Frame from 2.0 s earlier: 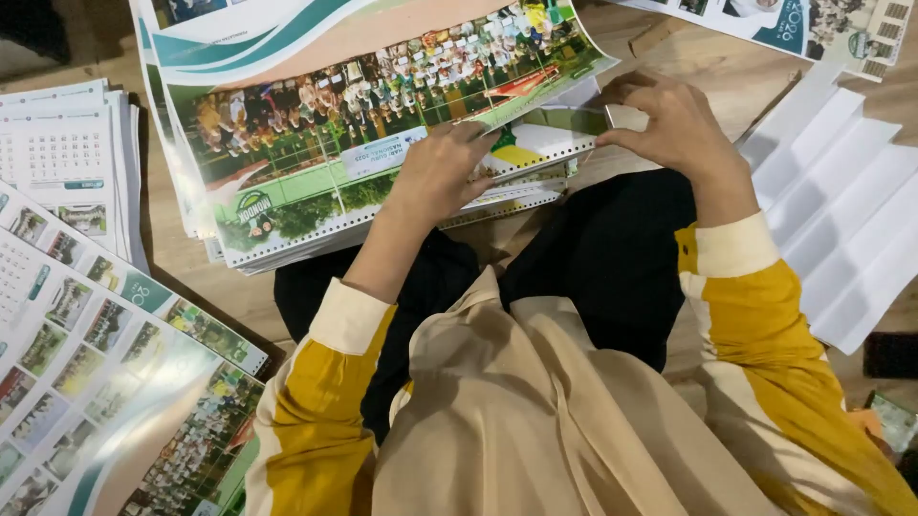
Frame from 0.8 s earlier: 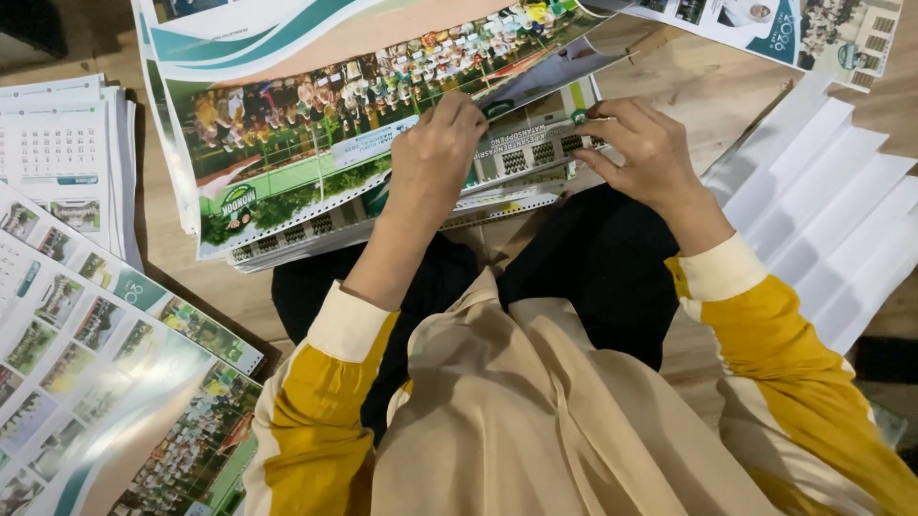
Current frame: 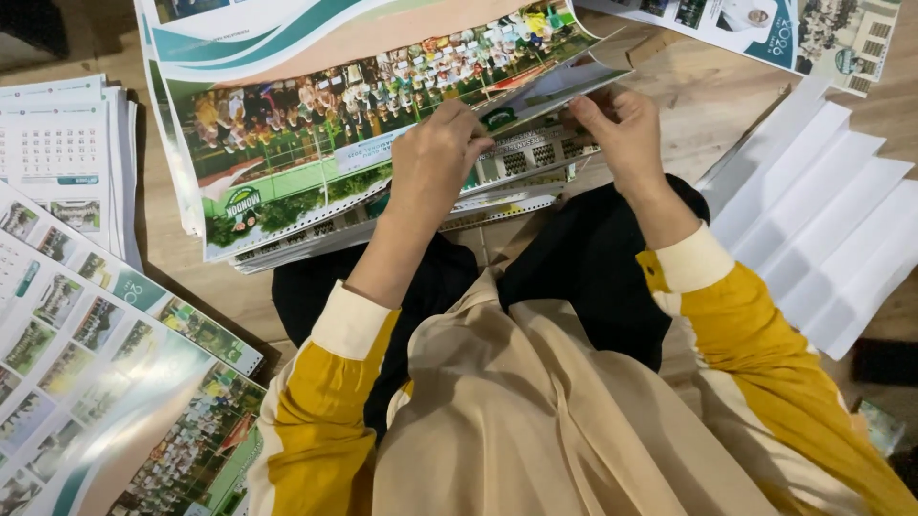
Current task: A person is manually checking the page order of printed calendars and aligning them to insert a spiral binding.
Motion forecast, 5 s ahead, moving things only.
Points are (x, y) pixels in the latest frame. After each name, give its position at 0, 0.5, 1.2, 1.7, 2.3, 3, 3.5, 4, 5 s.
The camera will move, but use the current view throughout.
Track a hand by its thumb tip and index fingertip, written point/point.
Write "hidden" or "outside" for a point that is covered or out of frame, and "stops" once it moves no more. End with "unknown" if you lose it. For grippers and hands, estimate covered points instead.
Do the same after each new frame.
printed calendar page set: (366, 79) (360, 77) (359, 80) (357, 79) (333, 81) (337, 85) (366, 83) (357, 79) (360, 74)
left hand: (494, 144)/(474, 139) (495, 155)/(476, 119) (495, 156)/(480, 127) (490, 154)/(479, 117) (417, 50)/(408, 42) (431, 81)/(486, 45) (462, 151)/(485, 139) (492, 124)/(470, 119) (461, 99)/(490, 80)
right hand: (572, 100)/(572, 104) (575, 111)/(590, 131) (571, 112)/(575, 112) (566, 115)/(565, 102) (564, 136)/(563, 156) (564, 163)/(556, 131) (590, 92)/(600, 74) (536, 101)/(547, 91) (549, 141)/(552, 165)

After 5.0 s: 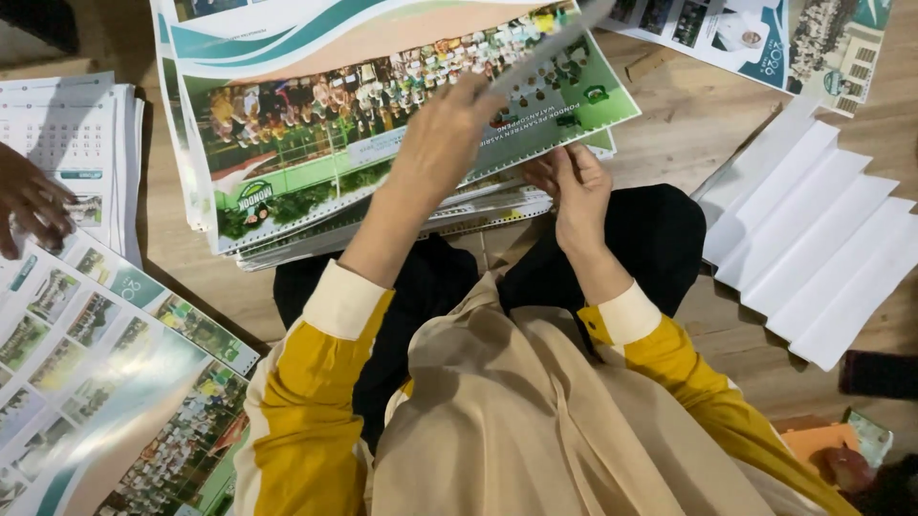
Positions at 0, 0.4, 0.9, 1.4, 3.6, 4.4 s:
printed calendar page set: (373, 79) (372, 80) (375, 72) (372, 68) (415, 52) (404, 123)
left hand: (470, 106)/(500, 88) (510, 159)/(511, 123) (507, 155)/(506, 101) (505, 139)/(505, 98) (188, 100)/(91, 89) (266, 191)/(226, 174)
right hand: (554, 149)/(557, 172) (549, 139)/(547, 155) (558, 126)/(564, 127) (553, 130)/(570, 154) unknown

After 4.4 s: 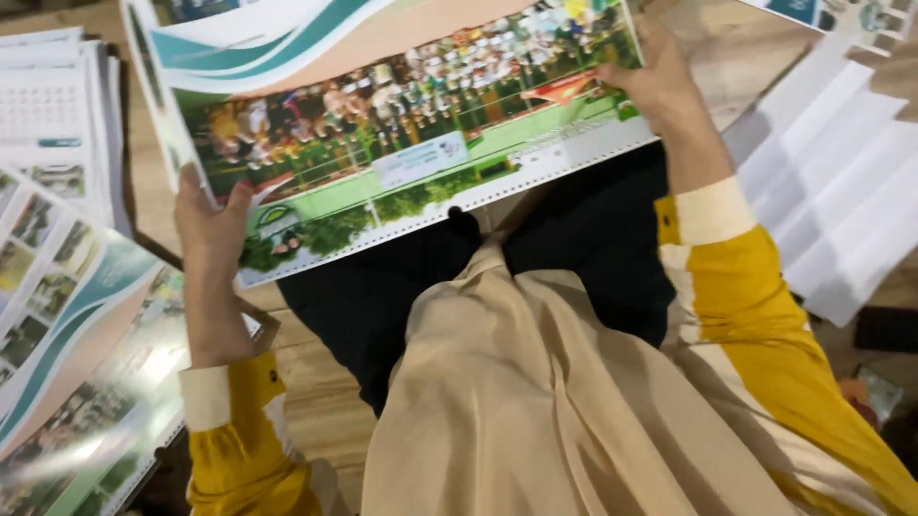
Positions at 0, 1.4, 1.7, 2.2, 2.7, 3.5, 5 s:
wire spiral binding: hidden (686, 139) (570, 210) (580, 197) (578, 180) (576, 178) (568, 178)
left hand: (242, 180)/(194, 160) (554, 258)/(544, 209) (522, 236)/(522, 221) (522, 217)/(524, 210) (526, 209)/(527, 204) (525, 192)/(524, 209) (517, 194)/(504, 212)
right hand: (594, 68)/(611, 23) (695, 144)/(710, 126) (622, 185)/(625, 172) (634, 182)/(647, 157) (641, 161)/(626, 166) (632, 149)/(624, 169) (618, 148)/(617, 166)

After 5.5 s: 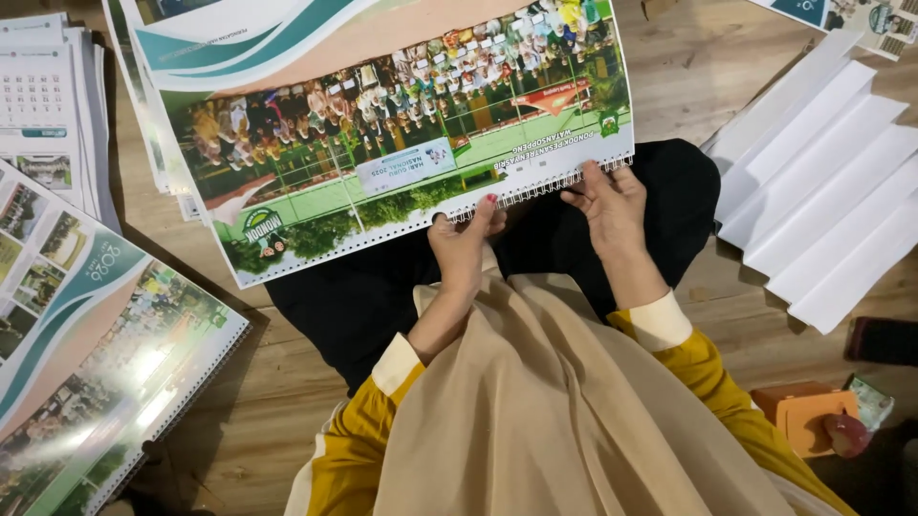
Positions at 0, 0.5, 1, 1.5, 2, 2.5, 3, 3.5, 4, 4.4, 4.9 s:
printed calendar page set: (380, 100) (380, 102) (379, 99) (384, 97) (385, 96) (375, 95) (396, 85) (425, 117) (408, 113) (371, 90) (407, 95)
wire spiral binding: (545, 189) (539, 184) (541, 183) (549, 182) (546, 181) (544, 185) (589, 148) (597, 170) (590, 179) stops
left hand: (491, 199)/(475, 217) (488, 197)/(467, 220) (492, 201)/(470, 221) (514, 200)/(493, 207) (509, 204)/(495, 207) (476, 191)/(462, 216) (477, 187)/(488, 192) (300, 278)/(292, 261) (286, 279)/(258, 251) (288, 277)/(262, 253) (274, 276)/(271, 259)
right hand: (590, 166)/(592, 164) (590, 164)/(587, 157) (600, 158)/(595, 154) (599, 161)/(597, 159) (568, 171)/(568, 174) (599, 152)/(594, 165) (647, 108)/(646, 114) (635, 142)/(641, 147) (651, 143)/(653, 148) (652, 150)/(648, 152) (830, 283)/(843, 266)

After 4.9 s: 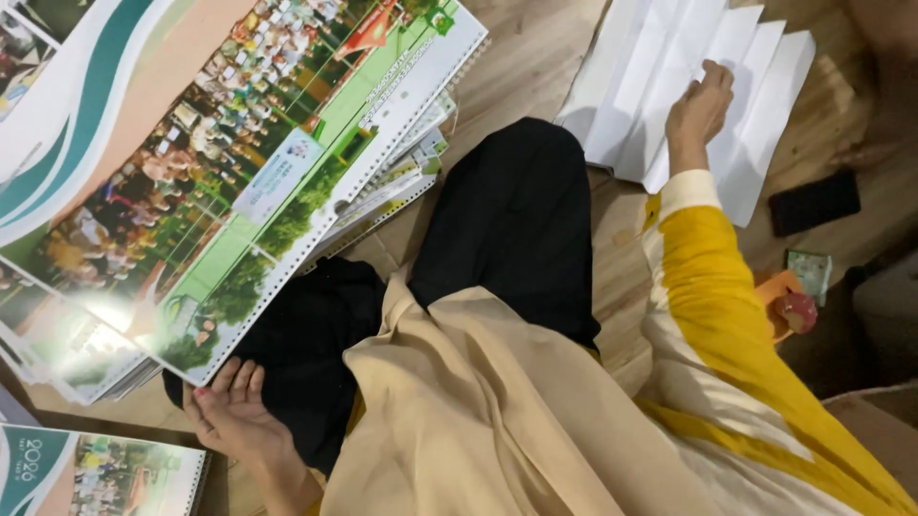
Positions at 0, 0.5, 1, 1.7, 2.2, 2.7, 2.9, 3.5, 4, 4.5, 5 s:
printed calendar page set: (186, 143) (211, 168) (211, 168) (211, 168) (226, 177) (231, 171) (229, 169) (231, 166) (228, 164) (226, 162) (235, 165)
wire spiral binding: (423, 122) (409, 131) (409, 131) (409, 131) (400, 133) (401, 133) (399, 131) (402, 129) (404, 123) (408, 123) (416, 128)
wire spiral binding: hidden hidden (331, 315) (304, 314) (280, 294) (284, 291) (282, 290) (281, 291) (281, 290) (283, 290) (292, 299)
left hand: (198, 390)/(189, 375) (234, 400)/(264, 380) (336, 329)/(296, 286) (261, 366)/(252, 343) (230, 346)/(247, 344) (231, 338)/(252, 339) (232, 339)/(254, 338) (234, 335)/(252, 339) (241, 333)/(258, 338) (243, 328)/(250, 333) (255, 334)/(252, 344)
right hand: (701, 84)/(703, 62) (700, 57)/(696, 50) (373, 262)/(345, 260) (348, 278)/(335, 260) (336, 231)/(337, 229) (326, 230)/(341, 240) (322, 230)/(341, 241) (322, 231)/(342, 240) (316, 227)/(335, 238) (312, 230)/(345, 245) (322, 236)/(346, 235)

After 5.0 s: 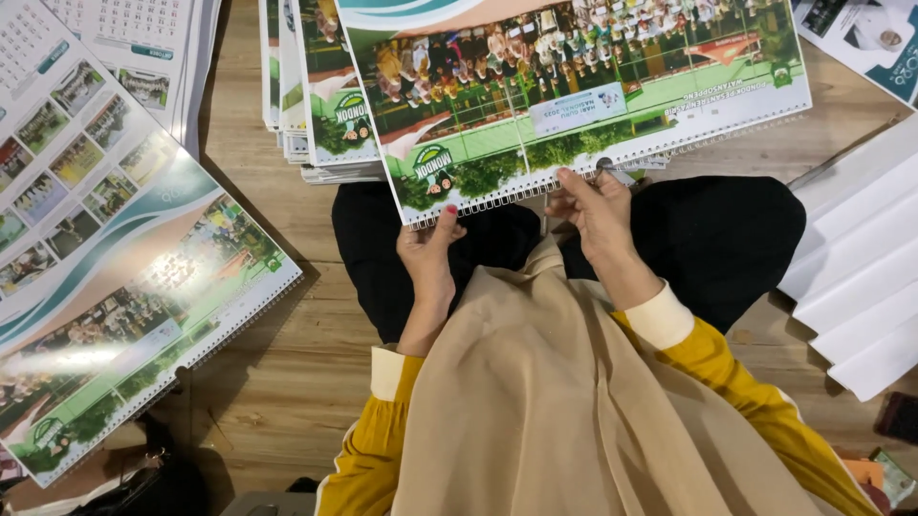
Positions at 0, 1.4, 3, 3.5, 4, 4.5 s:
printed calendar page set: (567, 72) (520, 60) hidden (269, 337) stops
printed calendar page set: (334, 93) (334, 93) (334, 93) outside outside outside
wire spiral binding: (714, 136) (671, 114) hidden (303, 410) hidden hidden
wire spiral binding: (499, 201) (461, 201) hidden hidden hidden hidden
left hand: (454, 207)/(444, 214) (470, 187)/(470, 208) unknown
right hand: (561, 170)/(574, 182) (547, 158)/(552, 173) (673, 92)/(682, 57) (716, 34)/(717, 40) outside (787, 48)/(808, 28)

